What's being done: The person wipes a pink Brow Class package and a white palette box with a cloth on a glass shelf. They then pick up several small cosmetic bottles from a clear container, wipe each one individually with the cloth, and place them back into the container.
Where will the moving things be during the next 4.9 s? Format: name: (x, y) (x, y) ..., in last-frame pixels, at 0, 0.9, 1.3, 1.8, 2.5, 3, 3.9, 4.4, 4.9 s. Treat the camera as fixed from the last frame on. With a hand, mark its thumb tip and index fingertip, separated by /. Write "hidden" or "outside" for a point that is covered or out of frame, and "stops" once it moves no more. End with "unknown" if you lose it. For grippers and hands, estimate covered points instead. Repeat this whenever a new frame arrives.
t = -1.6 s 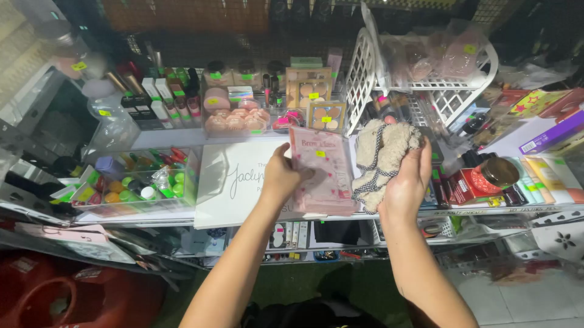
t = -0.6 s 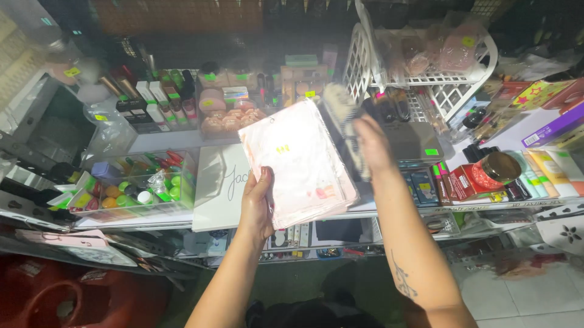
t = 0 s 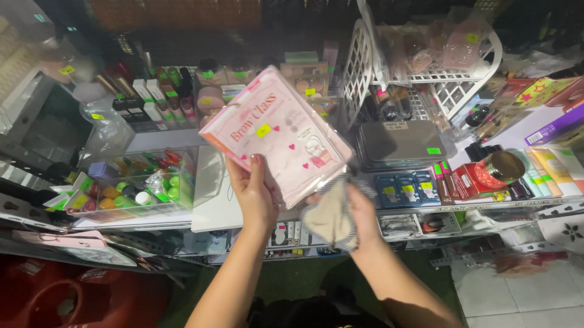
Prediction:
pink Brow Class package bundle: (276, 138) (270, 142) (306, 170) (300, 166) (277, 163) (255, 150) (308, 169) (292, 158) (307, 164)
beige cleaning cloth: (330, 214) (283, 165) (376, 174) (405, 181) (272, 142) (281, 134) (421, 148) (304, 158) (353, 215)
left hand: (256, 157)/(241, 141) (221, 163)/(245, 142) (263, 167)/(217, 148) (321, 202)/(331, 174) (233, 120)/(266, 114) (196, 133)/(231, 111) (327, 221)/(318, 166) (285, 183)/(271, 135) (327, 235)/(332, 182)
right hand: (345, 180)/(322, 173) (314, 178)/(309, 177) (402, 156)/(393, 132) (443, 162)/(437, 141) (277, 156)/(277, 112) (262, 133)/(272, 113) (453, 148)/(437, 116) (309, 176)/(291, 157) (372, 218)/(354, 215)

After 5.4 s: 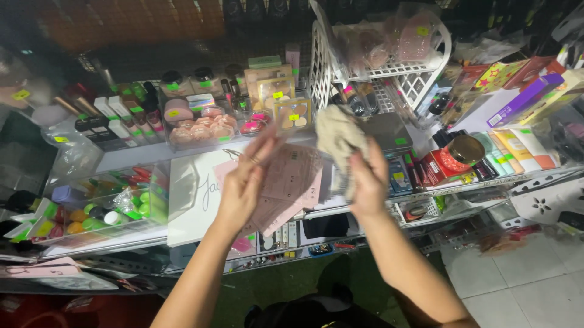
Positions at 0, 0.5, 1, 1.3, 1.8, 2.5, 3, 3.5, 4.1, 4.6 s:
pink Brow Class package bundle: (276, 173) (240, 158) (226, 156) (239, 155) (265, 171) (286, 172) (281, 171) (282, 173) (235, 149) (220, 147)
beige cleaning cloth: (341, 146) (246, 130) (259, 150) (253, 161) (290, 187) (361, 225) (351, 228) (347, 199) (245, 125) (258, 154)
left hand: (263, 167)/(271, 142) (197, 163)/(215, 138) (214, 160)/(192, 126) (229, 161)/(230, 136) (252, 181)/(263, 146) (293, 189)/(327, 195) (306, 215)/(302, 183) (284, 181)/(280, 174) (204, 154)/(219, 150) (188, 155)/(201, 162)
right hand: (354, 154)/(349, 133) (247, 134)/(254, 107) (273, 160)/(261, 139) (262, 191)/(257, 180) (301, 196)/(281, 185) (367, 207)/(352, 197) (353, 208)/(346, 200) (366, 184)/(351, 165) (231, 133)/(248, 101) (278, 160)/(269, 129)

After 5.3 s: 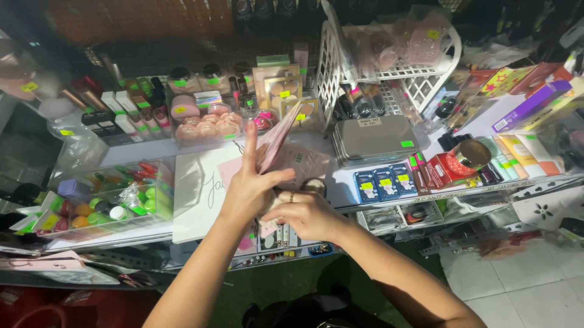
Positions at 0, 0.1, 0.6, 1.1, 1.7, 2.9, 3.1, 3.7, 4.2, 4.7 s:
pink Brow Class package bundle: (276, 155) (287, 157) (284, 170) (263, 157) (231, 149) (280, 170) (279, 169) (286, 175) (242, 155) (215, 148)
beige cleaning cloth: (297, 196) (286, 212) (373, 211) (304, 170) (241, 176) (318, 229) (365, 206) (352, 184) (234, 128) (243, 181)
left hand: (272, 177)/(289, 172) (277, 178)/(302, 163) (308, 213)/(304, 202) (261, 161)/(252, 130) (203, 155)/(212, 141) (292, 204)/(289, 193) (301, 221)/(305, 202) (282, 183)/(287, 166) (200, 155)/(221, 149) (185, 152)/(205, 162)
right hand: (282, 218)/(266, 220) (294, 223)/(278, 228) (394, 212)/(395, 196) (317, 182)/(311, 150) (242, 158)/(245, 149) (341, 232)/(322, 236) (377, 212)/(373, 204) (361, 181)/(359, 156) (218, 147)/(228, 105) (254, 179)/(252, 162)

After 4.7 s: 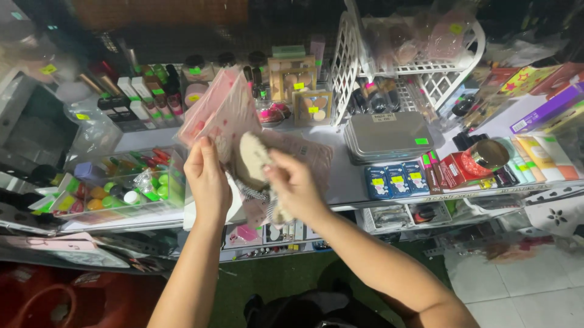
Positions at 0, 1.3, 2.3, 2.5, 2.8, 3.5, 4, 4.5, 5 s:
pink Brow Class package bundle: (233, 137) (307, 160) (241, 141) (246, 139) (266, 138) (300, 169) (246, 130) (231, 136) (244, 138)
beige cleaning cloth: (257, 171) (357, 232) (282, 139) (279, 145) (273, 185) (357, 226) (251, 155) (268, 134) (274, 158)
left hand: (203, 139)/(222, 150) (322, 202)/(328, 174) (216, 141)/(225, 143) (220, 139)/(224, 126) (249, 152)/(261, 130) (287, 210)/(303, 200) (231, 151)/(237, 139) (202, 147)/(217, 140) (220, 153)/(225, 139)
right hand: (268, 170)/(267, 153) (344, 199)/(335, 168) (294, 135)/(289, 119) (286, 171)/(287, 164) (280, 197)/(268, 198) (376, 228)/(363, 221) (268, 186)/(261, 140) (263, 125)/(271, 104) (280, 187)/(281, 186)

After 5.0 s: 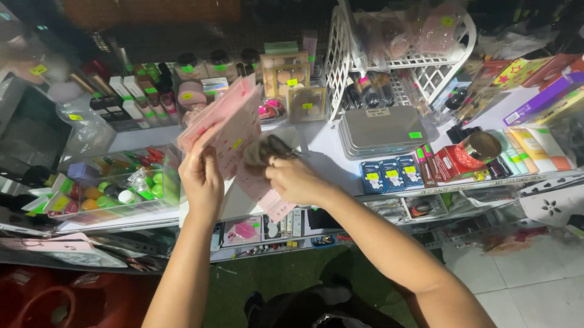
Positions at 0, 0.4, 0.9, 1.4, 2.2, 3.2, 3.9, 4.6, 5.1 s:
pink Brow Class package bundle: (230, 132) (276, 167) (259, 132) (238, 160) (278, 136) (383, 122) stops
beige cleaning cloth: (266, 152) (280, 238) (326, 172) (266, 116) (319, 133) (428, 188) (356, 174) (221, 163) (295, 187)
white Jaclyn Hill palette box: (237, 187) (237, 187) (237, 187) (237, 187) (237, 187) (237, 187) (237, 187) (237, 187) (207, 184)
left hand: (209, 148)/(214, 134) (275, 209)/(288, 190) (246, 162)/(250, 140) (219, 172)/(223, 158) (262, 152)/(175, 107) (357, 149)/(335, 121) (314, 158)/(301, 133) (203, 217)/(190, 212) (206, 233)/(196, 220)
right hand: (273, 181)/(274, 180) (313, 233)/(280, 244) (340, 188)/(339, 151) (242, 164)/(249, 108) (305, 147)/(316, 124) (424, 187)/(449, 183) (359, 172)/(371, 153) (205, 187)/(203, 155) (305, 212)/(278, 203)

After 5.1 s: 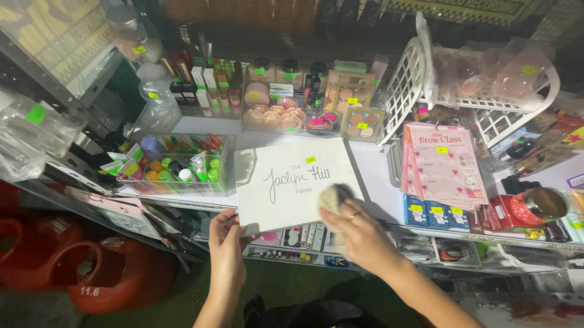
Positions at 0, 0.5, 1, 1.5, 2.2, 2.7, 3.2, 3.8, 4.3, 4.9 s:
beige cleaning cloth: (336, 202) (408, 220) (390, 194) (373, 171) (278, 257) (366, 171) (256, 241) (262, 156) (358, 175) (251, 173)
white Jaclyn Hill palette box: (298, 184) (307, 206) (328, 194) (199, 180) (223, 204) (90, 204) (133, 207) (159, 190) (191, 182) (192, 202)
left hand: (240, 226)/(233, 211) (246, 237)/(243, 213) (261, 236)/(262, 215) (215, 230)/(229, 210) (193, 238)/(209, 216) (164, 244)/(186, 216) (153, 242)/(174, 218) (174, 235)/(191, 212) (193, 229)/(210, 206) (187, 243)/(203, 232)
right hand: (339, 228)/(317, 213) (422, 214)/(410, 193) unknown

